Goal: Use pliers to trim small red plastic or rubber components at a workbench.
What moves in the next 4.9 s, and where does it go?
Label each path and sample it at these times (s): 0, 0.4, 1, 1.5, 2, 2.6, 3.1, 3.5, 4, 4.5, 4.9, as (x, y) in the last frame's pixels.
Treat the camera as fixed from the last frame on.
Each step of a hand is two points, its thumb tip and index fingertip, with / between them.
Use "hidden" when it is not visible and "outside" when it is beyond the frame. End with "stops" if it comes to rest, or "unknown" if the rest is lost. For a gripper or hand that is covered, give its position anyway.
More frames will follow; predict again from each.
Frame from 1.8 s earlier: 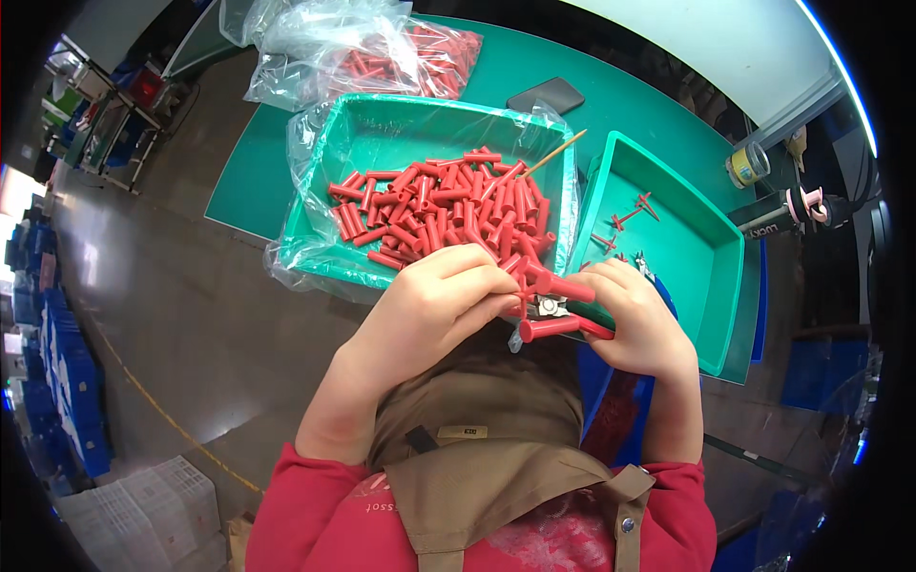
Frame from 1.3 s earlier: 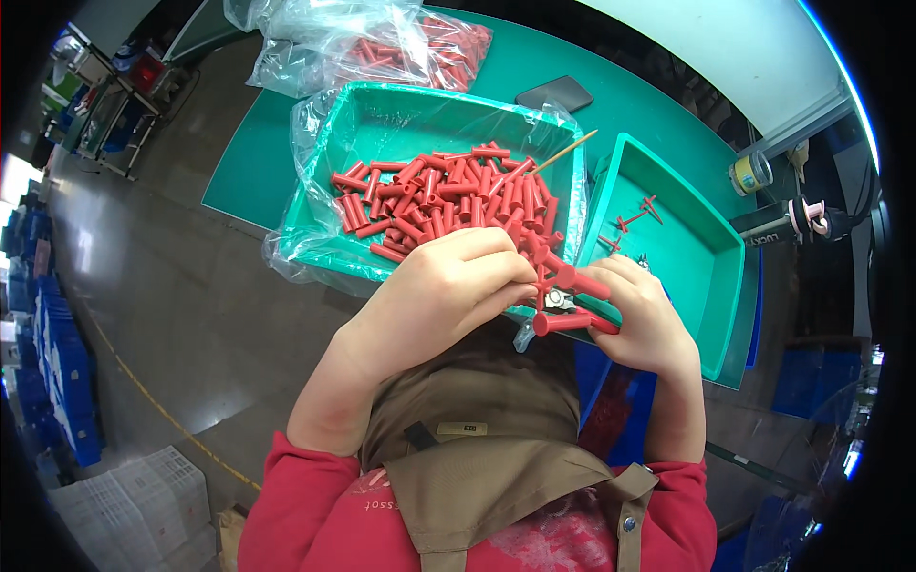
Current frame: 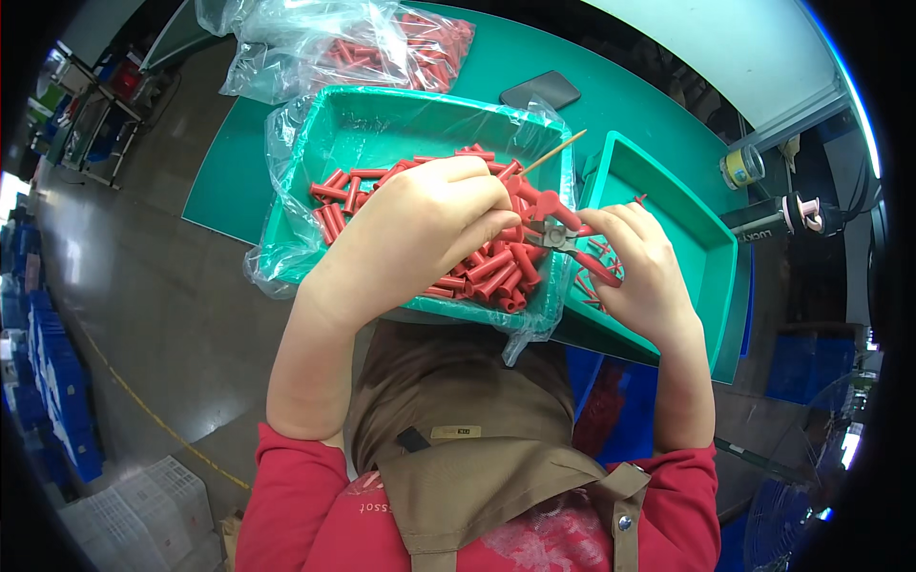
red-handled cutting pliers: (570, 245) (561, 254) (565, 251) (567, 248) (552, 259) (566, 251) (567, 251) (575, 256) (573, 250) (564, 258) (658, 249)
red plastic sprue: (525, 217) (527, 228) (532, 226) (536, 224) (533, 210) (532, 224) (533, 224) (525, 205) (539, 223) (543, 219) (566, 243)
left hand: (503, 220)/(496, 212) (510, 233)/(502, 223) (510, 231)/(507, 223) (519, 231)/(513, 220) (524, 218)/(512, 210) (525, 231)/(499, 222) (528, 232)/(503, 221) (520, 210)/(491, 204) (534, 229)/(503, 225) (545, 229)/(511, 220) (562, 246)/(547, 249)
right hand: (597, 266)/(583, 221) (590, 276)/(571, 225) (591, 275)/(573, 226) (590, 271)/(576, 229) (578, 277)/(564, 244) (588, 278)/(573, 231) (590, 269)/(574, 232) (594, 281)/(576, 247) (600, 274)/(581, 229) (590, 279)/(571, 245) (617, 283)/(624, 250)

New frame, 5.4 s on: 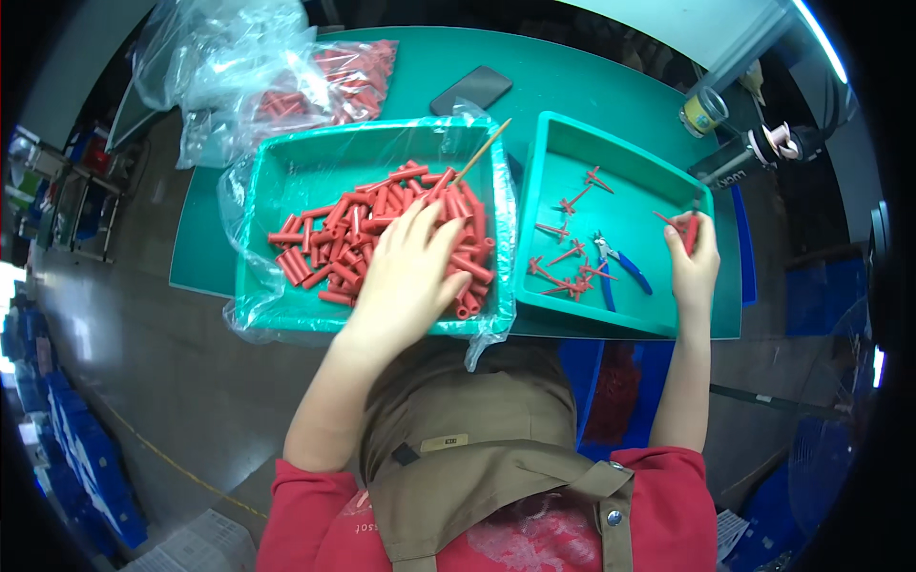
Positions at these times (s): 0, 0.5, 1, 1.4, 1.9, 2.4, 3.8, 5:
red-handled cutting pliers: (691, 229) (612, 249) (746, 277) (720, 268) (724, 279) stops
blue-handled cutting pliers: (613, 266) (613, 266) (732, 265) hidden hidden hidden (741, 290) hidden
red plastic tube: hidden (422, 257) (381, 247) (420, 276) (482, 337) (433, 340) (434, 324) (515, 339)
left hand: (458, 276)/(458, 222) (414, 270)/(419, 249) (373, 260)/(377, 237) (415, 296)/(395, 268) (469, 354)/(452, 330) (429, 340)/(410, 329) (412, 296)/(412, 299) (499, 347)/(508, 320)
right hand: (666, 231)/(677, 221) (631, 271)/(629, 250) (731, 286)/(741, 279) (729, 263)/(739, 256) (509, 302)/(513, 339) (472, 335)/(477, 335) (472, 352)/(474, 337) (528, 348)/(534, 331)

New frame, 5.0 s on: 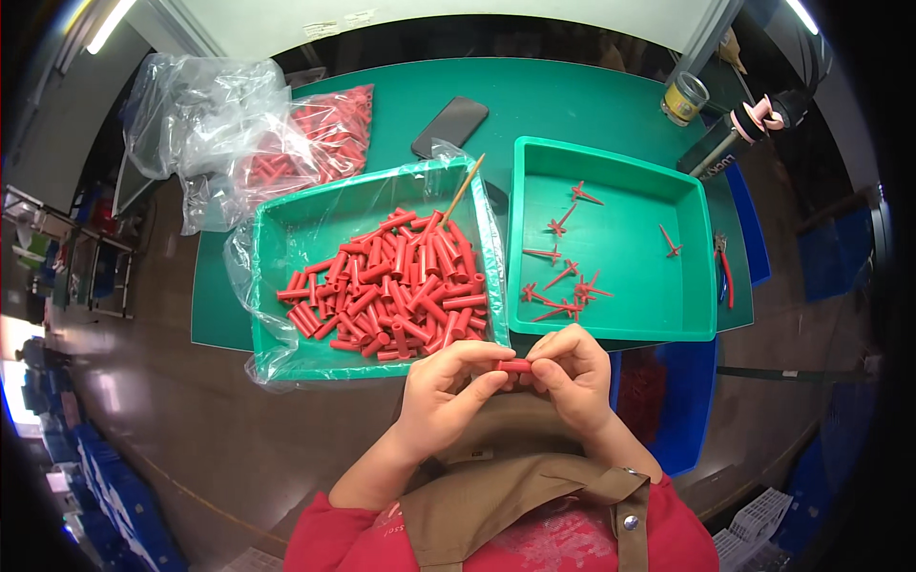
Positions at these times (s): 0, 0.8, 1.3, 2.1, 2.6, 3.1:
red plastic sprue: (670, 243) (670, 243) (670, 243) (670, 243) (670, 243) (764, 351)
thin wooden stick: (462, 190) (475, 192) (482, 192) (724, 225) (715, 220) hidden
green tray with sprue scraps: (611, 243) (611, 243) (611, 243) (611, 243) (611, 241) (735, 317)
left hand: (498, 376)/(505, 349) (462, 301)/(453, 262) (458, 309)/(456, 282) (465, 367)/(457, 303) (449, 372)/(436, 312) (444, 371)/(432, 305)
right hand: (528, 372)/(532, 356) (501, 200)/(479, 188) (524, 158)/(528, 153) (732, 258)/(733, 248) (699, 254)/(702, 243) (782, 401)/(780, 392)

